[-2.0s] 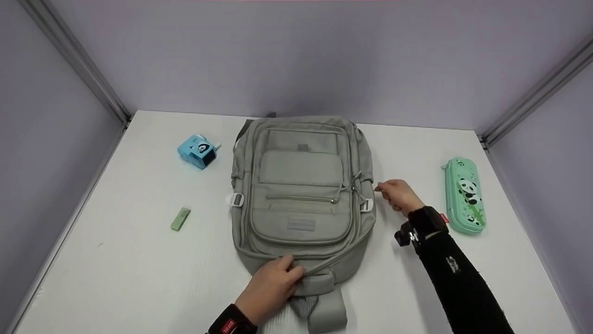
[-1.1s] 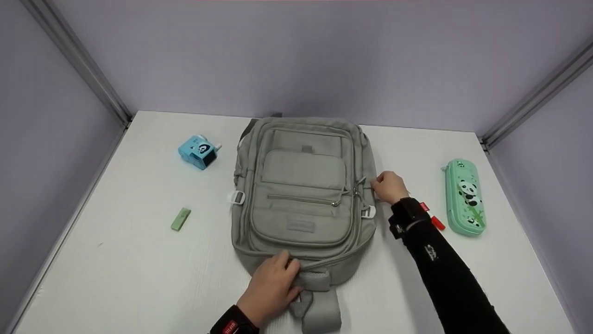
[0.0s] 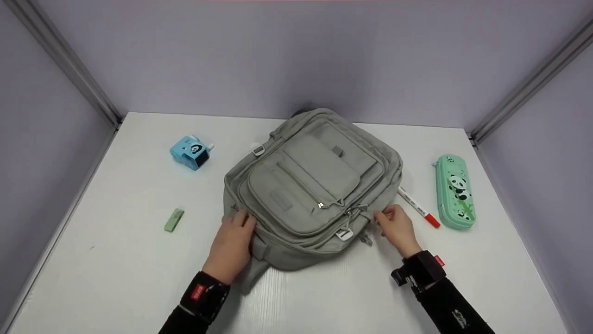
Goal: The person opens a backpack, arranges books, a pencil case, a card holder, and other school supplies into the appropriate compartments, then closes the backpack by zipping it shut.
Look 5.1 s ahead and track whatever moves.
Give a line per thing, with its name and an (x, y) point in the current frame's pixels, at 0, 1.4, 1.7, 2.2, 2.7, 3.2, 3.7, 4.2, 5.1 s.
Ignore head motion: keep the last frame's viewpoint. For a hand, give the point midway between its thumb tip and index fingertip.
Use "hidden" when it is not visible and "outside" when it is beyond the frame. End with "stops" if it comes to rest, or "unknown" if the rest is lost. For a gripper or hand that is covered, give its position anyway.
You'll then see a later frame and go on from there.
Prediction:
left hand: (250, 231) (270, 241) (303, 232) (312, 226) (282, 229) (257, 221) (247, 211) (261, 234) (292, 244)
right hand: (379, 211) (346, 230) (344, 231) (342, 232) (342, 234) (342, 235) (341, 235) (356, 220) (298, 237)

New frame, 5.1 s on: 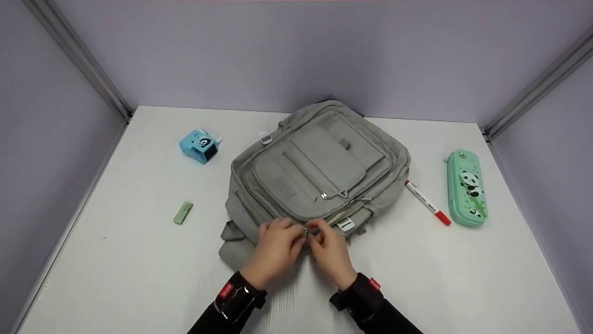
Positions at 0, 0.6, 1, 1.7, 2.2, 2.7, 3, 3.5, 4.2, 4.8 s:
gray backpack: (317, 173) (317, 175) (317, 175) (315, 180) (311, 185) (310, 186) (311, 186) (311, 186) (311, 185) hidden
left hand: (300, 239) (258, 215) (241, 189) (247, 224) (287, 249) (301, 243) (292, 245) (246, 216) (247, 164) unknown
right hand: (306, 231) (311, 232) (311, 234) (339, 230) (366, 211) (314, 233) stops

